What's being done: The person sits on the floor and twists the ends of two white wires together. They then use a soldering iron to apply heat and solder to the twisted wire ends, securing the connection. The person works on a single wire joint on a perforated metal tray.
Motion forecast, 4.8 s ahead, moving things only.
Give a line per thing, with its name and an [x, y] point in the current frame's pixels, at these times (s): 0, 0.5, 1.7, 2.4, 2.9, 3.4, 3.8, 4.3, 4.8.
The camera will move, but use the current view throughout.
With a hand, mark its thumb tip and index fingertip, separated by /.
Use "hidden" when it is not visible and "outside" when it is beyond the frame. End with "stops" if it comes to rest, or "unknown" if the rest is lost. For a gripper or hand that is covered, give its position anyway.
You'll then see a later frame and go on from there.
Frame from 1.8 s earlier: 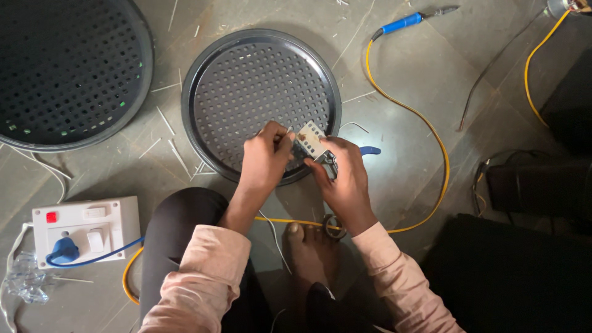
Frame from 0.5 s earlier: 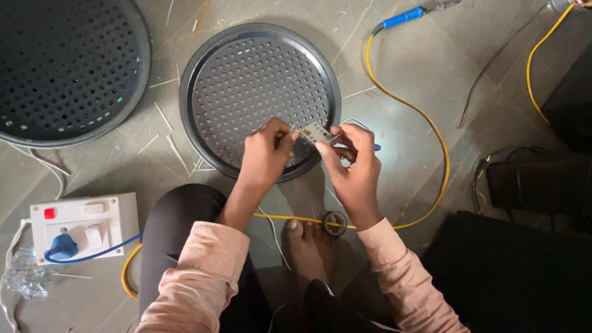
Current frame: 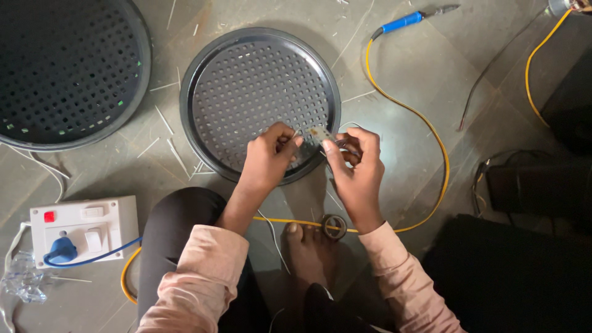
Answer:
small white circuit board: [315, 136] [318, 133] [371, 137] stops
thin white wires: [296, 135] [301, 143] [281, 128] [300, 151] [283, 140] [264, 128] [262, 116] [280, 129] [270, 138]
tiny electronic module: hidden hidden hidden hidden hidden hidden [285, 108] [311, 98] [363, 110]
left hand: [299, 140]/[292, 140] [299, 141]/[297, 141] [277, 121]/[274, 115] [299, 154]/[301, 148] [302, 165]/[299, 165] [258, 132]/[262, 128] [259, 120]/[259, 114] [285, 125]/[285, 122] [275, 138]/[275, 136]
right hand: [327, 146]/[349, 130] [315, 154]/[334, 126] [372, 135]/[395, 119] outside outside outside [292, 115]/[292, 101] [320, 102]/[319, 90] [362, 104]/[376, 81]

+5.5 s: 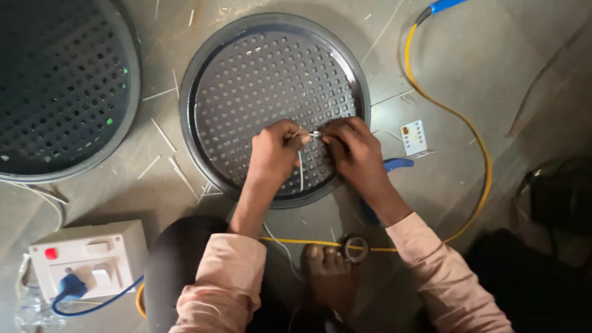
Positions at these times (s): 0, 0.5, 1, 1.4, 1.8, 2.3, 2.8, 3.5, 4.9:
thin white wires: [300, 137] [303, 137] [304, 136] [306, 127] [306, 123] [308, 117] [306, 123] [308, 126] [310, 129]
tiny electronic module: [316, 135] [320, 133] [320, 134] [329, 129] [328, 124] [330, 119] [329, 125] [330, 128] [332, 130]
blue soldering iron: [450, 3] [450, 3] [450, 3] [450, 3] [450, 3] [450, 3] outside [545, 70] [516, 92]
thin bent solder wire: hidden hidden hidden hidden outside [398, 21] [392, 67] stops
left hand: [307, 139]/[304, 136] [306, 136]/[306, 134] [307, 136]/[306, 134] [310, 127]/[309, 125] [309, 121]/[309, 120] [311, 119]/[310, 117] [311, 124]/[309, 124] [312, 128]/[310, 127] [314, 129]/[314, 130]
right hand: [329, 140]/[328, 132] [331, 137]/[332, 130] [328, 137]/[330, 129] [445, 44]/[451, 0] outside [417, 40]/[399, 9] [461, 25]/outside outside [571, 86]/[555, 85]

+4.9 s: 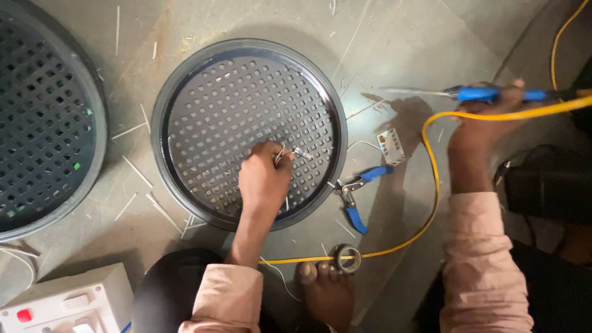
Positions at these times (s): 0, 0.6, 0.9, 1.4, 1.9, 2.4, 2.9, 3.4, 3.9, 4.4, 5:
blue soldering iron: [475, 93] [461, 96] [459, 93] [459, 91] [464, 89] [545, 131] [361, 205] [340, 204] [347, 196] [337, 198] [338, 199]
right hand: [522, 86]/[508, 85] [503, 80]/[507, 80] [502, 80]/[504, 80] [501, 80]/[503, 78] [502, 78]/[494, 78] [522, 147]/[506, 139] [431, 209]/[414, 197] [403, 203]/[390, 190] [410, 192]/[398, 184] [399, 190]/[388, 184] [401, 191]/[388, 182]

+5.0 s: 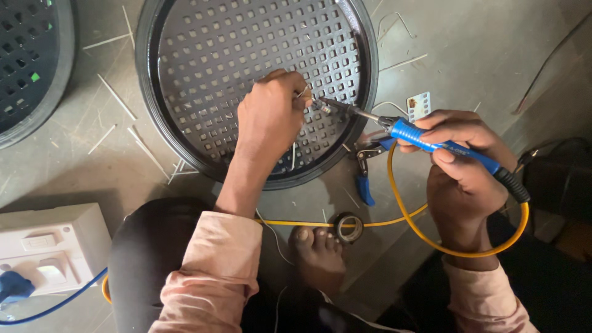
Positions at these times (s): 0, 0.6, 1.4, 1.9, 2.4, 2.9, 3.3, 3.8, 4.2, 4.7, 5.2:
blue soldering iron: [413, 134] [411, 136] [409, 135] [398, 138] [379, 150] [368, 159] [369, 155] [367, 127] [359, 97] [359, 101] [361, 102]
left hand: [300, 99]/[303, 97] [300, 99]/[303, 96] [297, 103]/[301, 95] [299, 104]/[300, 94] [300, 105]/[296, 100] [299, 102]/[293, 102] stops
right hand: [446, 149]/[429, 137] [444, 151]/[426, 138] [440, 155]/[423, 142] [423, 162]/[409, 146] [385, 178]/[381, 155] [371, 185]/[368, 162] [372, 182]/[372, 157] [371, 135]/[363, 121] [364, 101]/[356, 93] [374, 99]/[372, 100] [381, 102]/[375, 101]

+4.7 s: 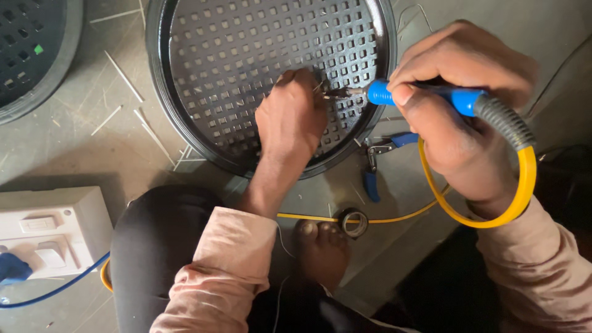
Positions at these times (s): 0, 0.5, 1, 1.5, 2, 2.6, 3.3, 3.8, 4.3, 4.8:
blue soldering iron: [393, 93] [394, 96] [393, 94] [386, 63] [386, 55] [385, 47] [400, 39] [570, 7] [546, 23] [544, 23]
right hand: [410, 92]/[407, 94] [417, 96]/[409, 95] [413, 89]/[409, 90] [401, 50]/[392, 54] unknown

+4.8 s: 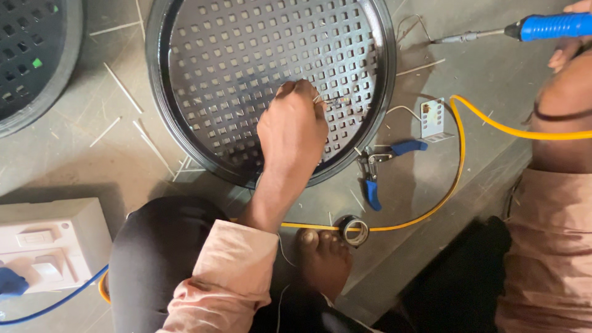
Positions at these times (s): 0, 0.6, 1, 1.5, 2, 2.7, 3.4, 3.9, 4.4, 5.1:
thin white wires: [317, 99] [318, 100] [320, 100] [318, 101] [322, 104] [323, 103] [322, 104] [320, 105] [316, 111] [331, 125]
blue soldering iron: [546, 28] [548, 20] [549, 18] [502, 69] [431, 103] [410, 95] [412, 86] [428, 75] [493, 121] [533, 150]
left hand: [318, 105]/[310, 102] [316, 106]/[311, 104] [315, 105]/[310, 104] [315, 107]/[309, 101] [316, 109]/[310, 102] [318, 111]/[313, 101] [317, 112]/[311, 102] [316, 109]/[309, 101] [320, 114]/[313, 118] [334, 127]/[336, 117]
right hand: [544, 41]/[534, 44] [542, 41]/[533, 45] [542, 42]/[533, 46] [548, 64]/[534, 69] [472, 93]/[453, 100] [443, 90]/[429, 92] [441, 78]/[434, 86] [470, 66]/[457, 76] [548, 137]/[512, 126] [554, 192]/[525, 183]

